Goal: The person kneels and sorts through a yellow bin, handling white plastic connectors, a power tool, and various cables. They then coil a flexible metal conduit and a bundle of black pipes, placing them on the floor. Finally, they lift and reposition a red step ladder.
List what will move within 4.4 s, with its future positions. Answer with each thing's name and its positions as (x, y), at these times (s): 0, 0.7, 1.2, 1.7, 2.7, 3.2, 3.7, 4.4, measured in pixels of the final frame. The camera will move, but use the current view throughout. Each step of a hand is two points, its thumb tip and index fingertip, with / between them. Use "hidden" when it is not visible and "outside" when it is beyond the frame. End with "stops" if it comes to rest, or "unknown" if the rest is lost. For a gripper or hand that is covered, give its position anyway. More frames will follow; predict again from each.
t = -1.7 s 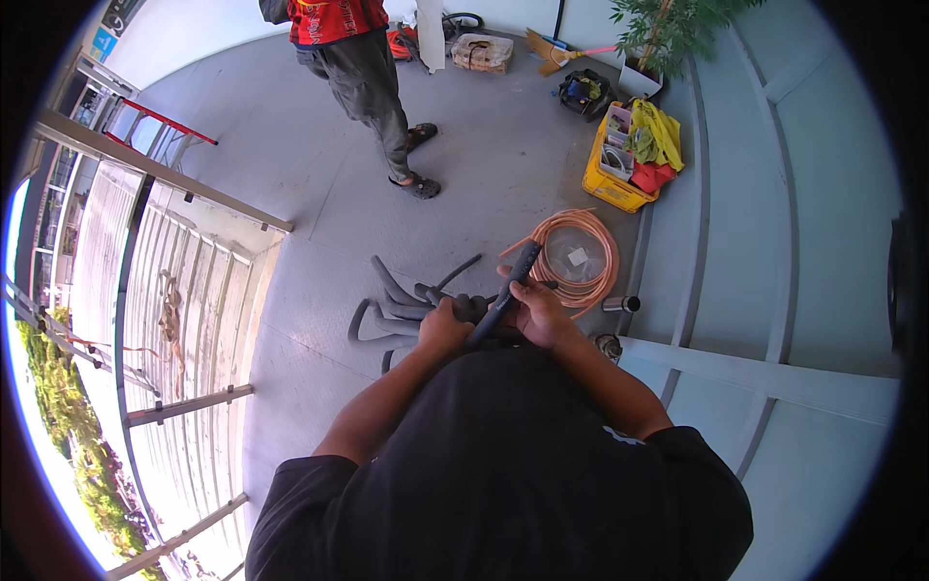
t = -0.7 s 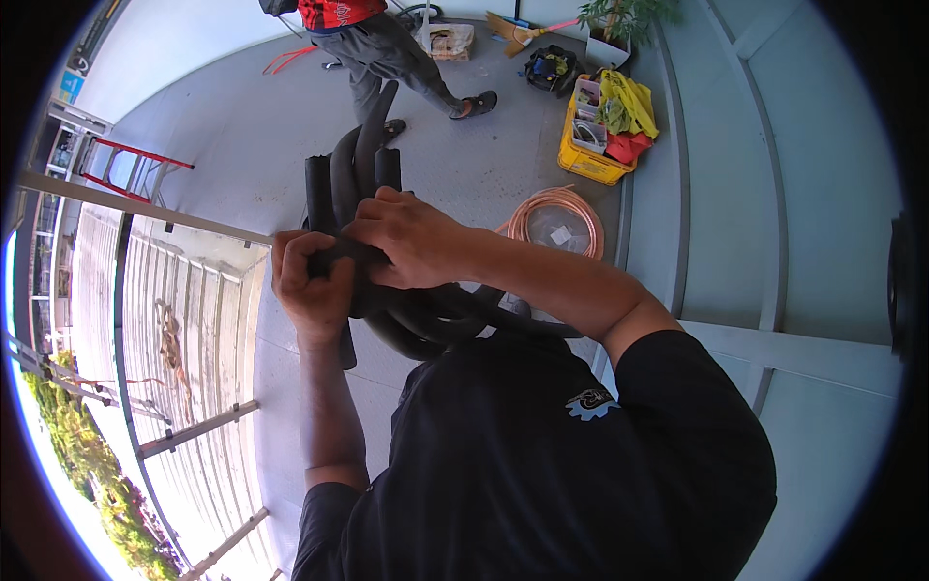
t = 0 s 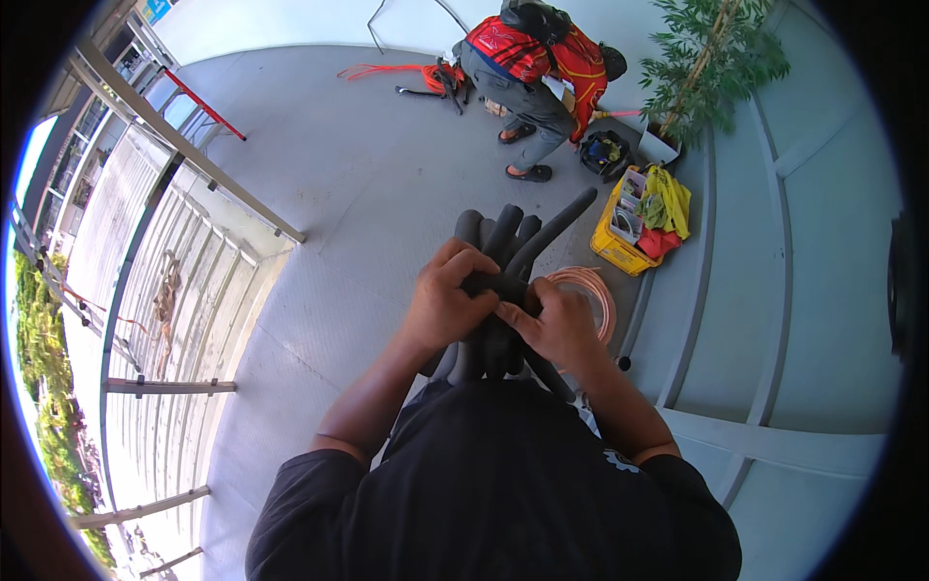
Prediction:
bundle of black foam pipes: (496, 290) (564, 281) (626, 263) (396, 148) stops
left hand: (484, 294)/(487, 270) (560, 298)/(562, 274) (647, 315)/(671, 291) (340, 438)/(332, 437) unknown
right hand: (501, 315)/(531, 303) (572, 321)/(595, 271) (653, 294)/(654, 287) (585, 402)/(584, 405) unknown

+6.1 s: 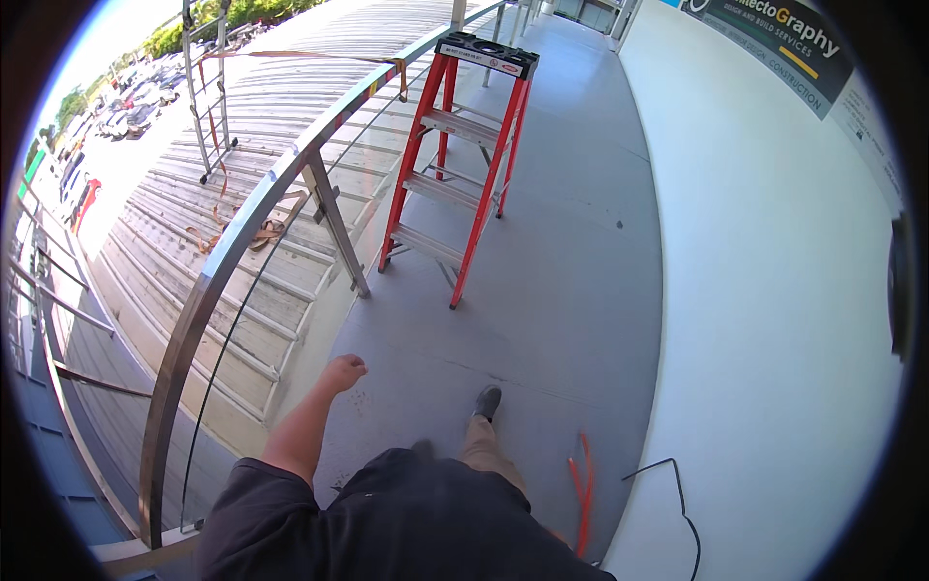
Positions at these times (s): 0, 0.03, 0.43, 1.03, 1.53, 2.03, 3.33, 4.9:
red step ladder: (457, 163) (457, 163) (457, 163) (457, 163) (464, 152) (457, 149) outside (152, 129)
left hand: (363, 373)/(359, 369) (368, 370)/(363, 367) (381, 407)/(374, 408) (365, 345)/(359, 350) (418, 331)/(416, 340) (430, 261)/(431, 278) outside (70, 134)/(78, 130)
right hand: (529, 534)/(531, 524) (535, 523)/(537, 514) (591, 344)/(590, 348) (563, 119)/(554, 134) (549, 62)/(528, 72) (554, 82)/(524, 89) outside unknown

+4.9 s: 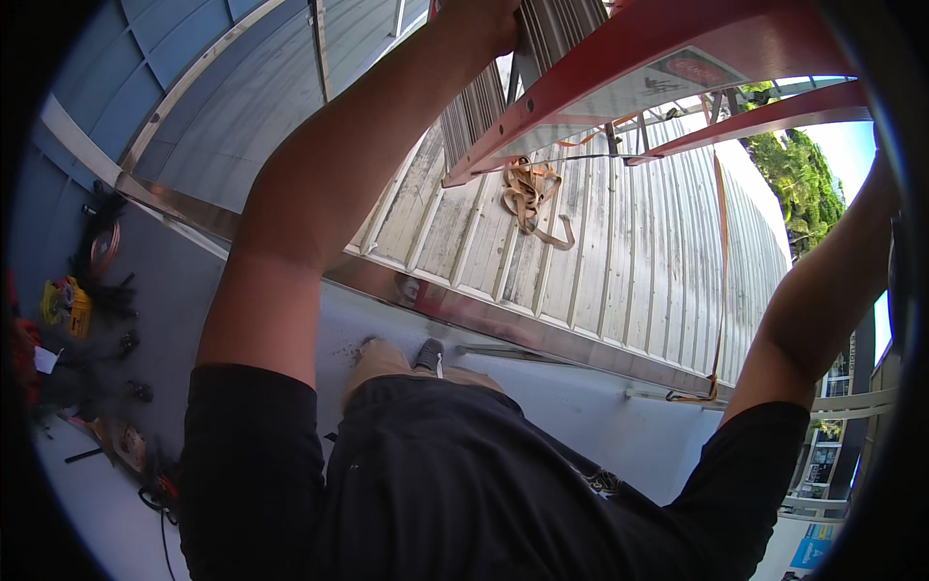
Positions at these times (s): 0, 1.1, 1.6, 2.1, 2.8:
red step ladder: (595, 80) (522, 139) (521, 126) (497, 144) (477, 149)
left hand: outside (490, 149)/(482, 147) (423, 173)/(416, 174) (343, 254)/(319, 271) (360, 276)/(318, 268)

